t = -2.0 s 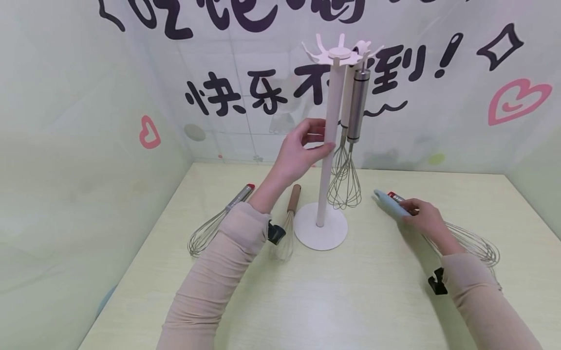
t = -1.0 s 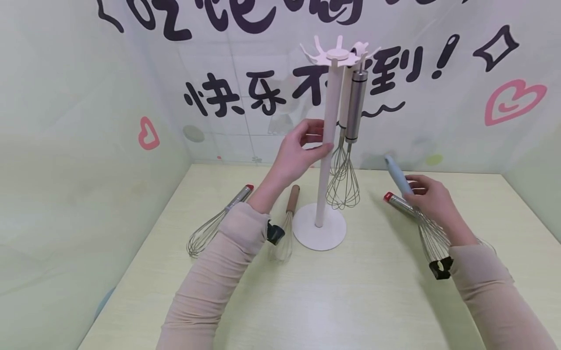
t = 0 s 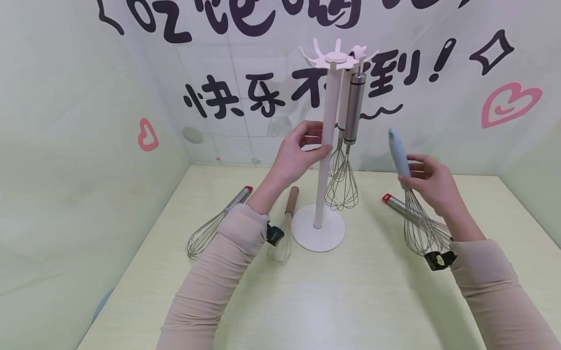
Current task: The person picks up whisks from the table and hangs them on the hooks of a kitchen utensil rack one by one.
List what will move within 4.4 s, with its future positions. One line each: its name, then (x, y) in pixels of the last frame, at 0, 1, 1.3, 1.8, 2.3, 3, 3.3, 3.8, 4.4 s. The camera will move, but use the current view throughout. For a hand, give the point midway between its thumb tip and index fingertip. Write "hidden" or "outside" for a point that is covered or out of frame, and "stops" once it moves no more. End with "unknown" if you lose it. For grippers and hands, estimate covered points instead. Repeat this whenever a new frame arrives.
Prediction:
whisk with light blue handle: (405, 180) (402, 168) (399, 164) (397, 159) (398, 156) (402, 149) (400, 145) (399, 138) (403, 127)
right hand: (394, 165) (392, 150) (389, 148) (388, 144) (389, 140) (393, 133) (390, 130) (388, 123) (393, 112)

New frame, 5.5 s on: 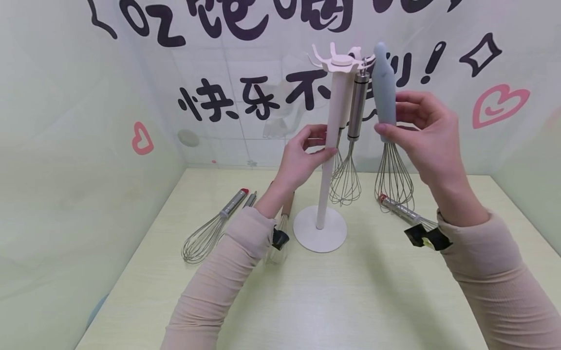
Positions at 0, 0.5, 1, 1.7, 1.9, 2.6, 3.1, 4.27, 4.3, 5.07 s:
whisk with light blue handle: (387, 127) (385, 128) (388, 128) (372, 134) (367, 136) stops
right hand: (375, 114) (372, 115) (373, 114) (357, 122) (354, 124) (352, 127) (355, 127) (396, 167) (396, 169) (407, 198)

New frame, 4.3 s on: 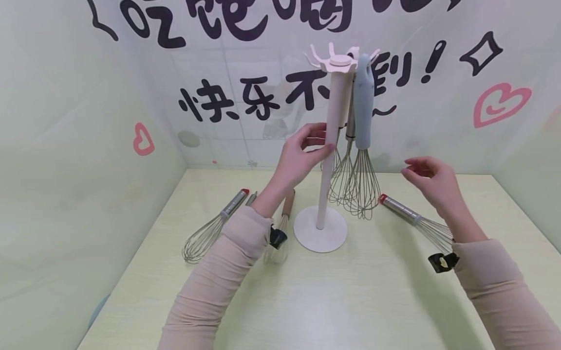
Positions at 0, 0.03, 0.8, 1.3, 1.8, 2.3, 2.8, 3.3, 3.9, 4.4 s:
right hand: (396, 166) (396, 168) (408, 197) (404, 205) (403, 208) (403, 212) (400, 215) (400, 216) (400, 215) (400, 206)

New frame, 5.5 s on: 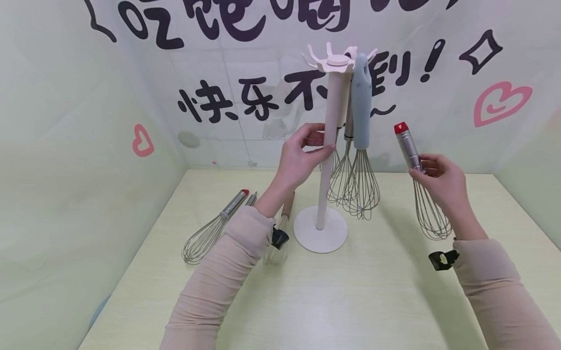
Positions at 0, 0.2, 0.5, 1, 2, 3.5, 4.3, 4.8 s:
steel whisk with red cap: (419, 176) (417, 171) (413, 162) (413, 150) (404, 139) (372, 145) (368, 149) (363, 152)
right hand: (406, 163) (404, 157) (401, 149) (401, 138) (392, 128) (363, 135) (358, 135) (352, 137)

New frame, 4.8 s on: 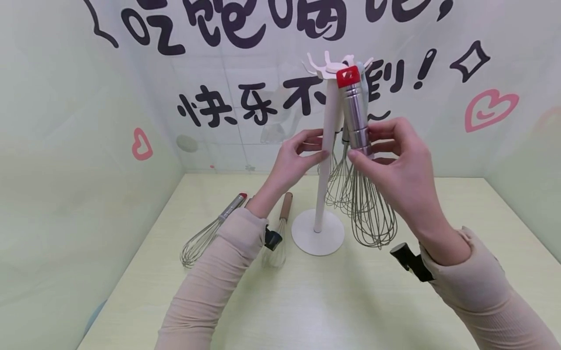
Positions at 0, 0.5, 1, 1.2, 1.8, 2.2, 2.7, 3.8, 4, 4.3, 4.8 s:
steel whisk with red cap: (361, 155) (355, 156) (354, 156) (356, 156) (357, 155) (358, 155) (358, 155) (343, 153) (341, 152) stops
left hand: (319, 143) (319, 142) (319, 142) (319, 142) (319, 142) (319, 142) (319, 142) (318, 143) (317, 145) (314, 147) (301, 151)
right hand: (350, 141) (343, 137) (343, 127) (344, 126) (344, 124) (345, 123) (345, 123) (335, 134) (334, 137) (334, 141) (336, 142)

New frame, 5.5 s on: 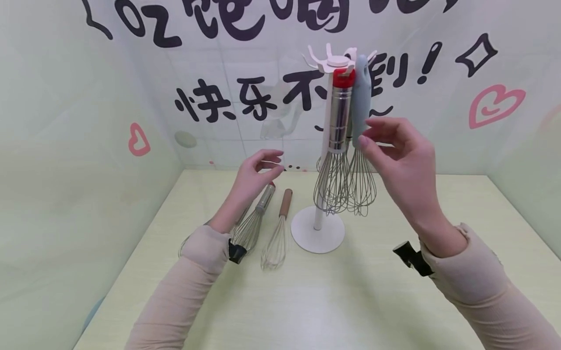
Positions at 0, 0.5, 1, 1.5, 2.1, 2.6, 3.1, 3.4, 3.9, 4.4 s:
left hand: (275, 160) (258, 171) (242, 180) (231, 184) (224, 188) (220, 189) (218, 195) (220, 199) (221, 203) (222, 205)
right hand: (355, 132) (372, 111) (379, 80) (358, 63) (344, 65) stops

